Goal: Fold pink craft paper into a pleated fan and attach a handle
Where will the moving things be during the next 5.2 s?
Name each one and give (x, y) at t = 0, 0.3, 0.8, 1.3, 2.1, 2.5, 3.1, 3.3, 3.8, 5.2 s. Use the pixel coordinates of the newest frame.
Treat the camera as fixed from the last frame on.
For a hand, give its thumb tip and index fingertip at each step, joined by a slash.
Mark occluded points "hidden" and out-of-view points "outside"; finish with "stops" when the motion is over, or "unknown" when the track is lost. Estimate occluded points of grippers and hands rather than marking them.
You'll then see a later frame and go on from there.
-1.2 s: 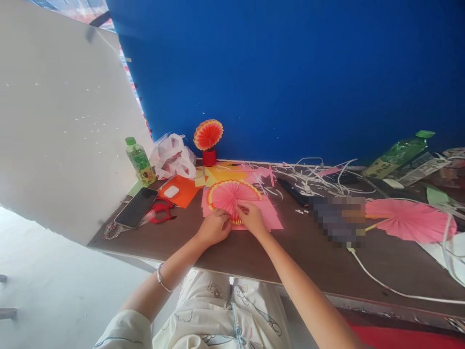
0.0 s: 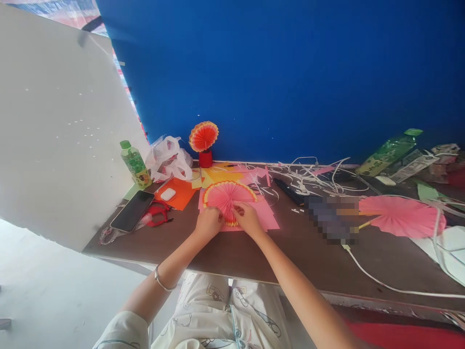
left hand: (221, 217)/(221, 220) (224, 211)/(221, 210) (224, 212)/(221, 213) (219, 215)/(221, 216) (217, 216)/(220, 215) (218, 213)/(220, 215) (219, 215)/(218, 214) (220, 214)/(219, 213) (214, 217)/(212, 215) (219, 209)/(220, 211)

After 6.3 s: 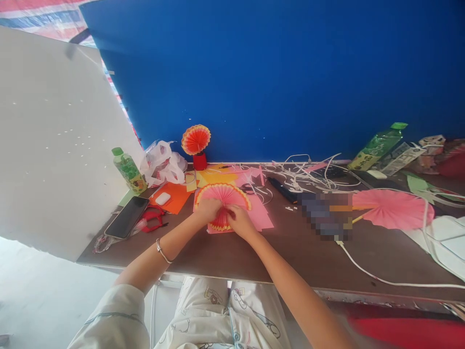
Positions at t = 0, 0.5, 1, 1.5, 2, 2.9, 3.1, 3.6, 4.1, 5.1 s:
pink pleated paper fan with yellow edge: (222, 205) (223, 205) (221, 204) (220, 204) (220, 205) (216, 209) (217, 209) (217, 211) (218, 210) (225, 190)
left hand: (216, 209)/(217, 212) (217, 205)/(217, 208) (213, 204)/(215, 205) (213, 204)/(215, 205) (211, 204)/(215, 205) (230, 207)/(230, 212) (229, 206)/(230, 211) (228, 208)/(232, 211) (216, 197)/(216, 202) (212, 196)/(207, 186)
right hand: (229, 214)/(220, 209) (230, 215)/(221, 211) (233, 217)/(225, 209) (237, 215)/(236, 220) (240, 210)/(238, 213) (238, 210)/(235, 212) (239, 212)/(237, 215) (243, 214)/(241, 215) (243, 211)/(241, 212) (249, 202)/(245, 201)

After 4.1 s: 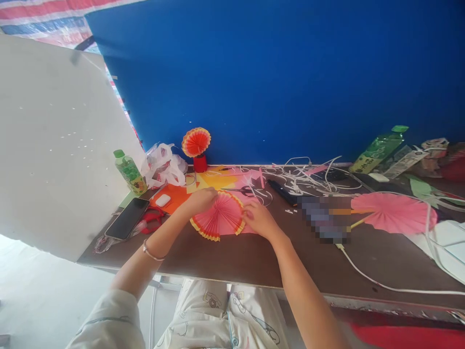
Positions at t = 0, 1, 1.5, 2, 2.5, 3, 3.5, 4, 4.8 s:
pink pleated paper fan with yellow edge: (217, 212) (225, 192) (222, 204) (220, 203) (222, 206) (220, 204) (221, 208) (222, 207) (221, 200)
left hand: (215, 199)/(215, 205) (211, 198)/(207, 188) (210, 207)/(206, 190) (211, 208)/(196, 185) (210, 211)/(202, 189) (207, 210)/(205, 199) (205, 210)/(205, 200) (212, 210)/(213, 200) (210, 220)/(215, 212)
right hand: (242, 213)/(240, 215) (248, 204)/(244, 204) (244, 209)/(240, 212) (230, 214)/(230, 215) (228, 223)/(220, 224) (233, 212)/(229, 211) (244, 208)/(241, 203) (238, 210)/(233, 201) (237, 214)/(237, 213)

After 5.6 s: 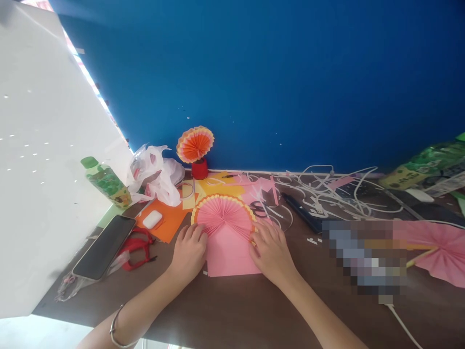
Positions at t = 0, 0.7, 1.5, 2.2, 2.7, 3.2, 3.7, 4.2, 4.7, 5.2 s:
left hand: (199, 241)/(205, 238) (190, 234)/(202, 225) (188, 235)/(204, 231) (206, 233)/(207, 229) (209, 232)/(208, 234) (201, 238)/(201, 237) (200, 227)/(201, 228) (201, 228)/(202, 225) (204, 239)/(203, 226) (205, 237)/(203, 233)
right hand: (254, 239)/(250, 240) (253, 234)/(246, 219) (248, 237)/(243, 228) (247, 235)/(246, 237) (242, 235)/(241, 241) (253, 247)/(251, 243) (254, 233)/(248, 231) (258, 223)/(250, 220) (248, 242)/(253, 241) (249, 239)/(251, 241)

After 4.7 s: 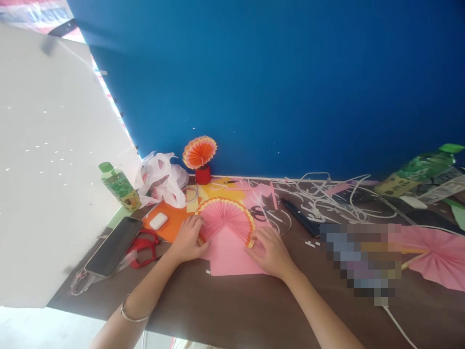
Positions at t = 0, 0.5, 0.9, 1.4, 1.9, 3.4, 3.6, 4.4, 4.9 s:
white tape roll: (190, 195) (190, 195) (190, 195) (190, 195) (203, 191) (232, 238) (235, 238) (211, 217) (208, 225)
black utility knife: (302, 219) (302, 219) (302, 219) (302, 219) (302, 219) (299, 218) (311, 212) (252, 225) (249, 237)
left hand: (207, 240)/(206, 228) (208, 239)/(206, 234) (195, 224)/(196, 221) (187, 217)/(192, 209) (204, 201)/(207, 201) (223, 228)/(231, 221) (228, 230)/(234, 227) (203, 208)/(205, 217) (203, 208)/(198, 223)
right hand: (248, 243)/(254, 242) (249, 240)/(251, 243) (257, 233)/(255, 234) (251, 240)/(252, 238) (260, 232)/(256, 226) (304, 224)/(303, 216) (312, 221)/(311, 213) (259, 235)/(251, 223) (251, 244)/(249, 235)

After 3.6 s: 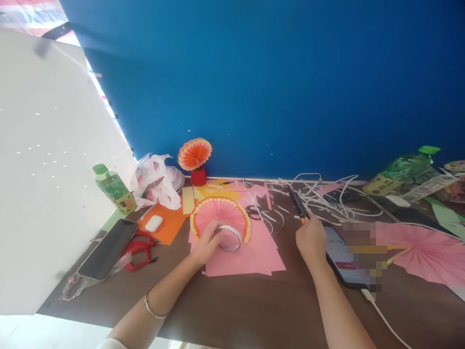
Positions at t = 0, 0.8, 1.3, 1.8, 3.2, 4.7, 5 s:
white tape roll: (229, 238) (206, 218) (202, 226) (202, 228) (201, 227) stops
black utility knife: (302, 211) (246, 225) (243, 237) (239, 242) stops
left hand: (223, 231)/(228, 228) (198, 209)/(200, 218) (198, 210)/(193, 224) (201, 212)/(192, 226) (201, 215)/(190, 227) (192, 212)/(186, 225) (192, 213)/(187, 225)
right hand: (304, 220)/(302, 213) (252, 235)/(245, 223) (245, 244)/(243, 236) (240, 248)/(238, 238) (244, 249)/(239, 241) stops

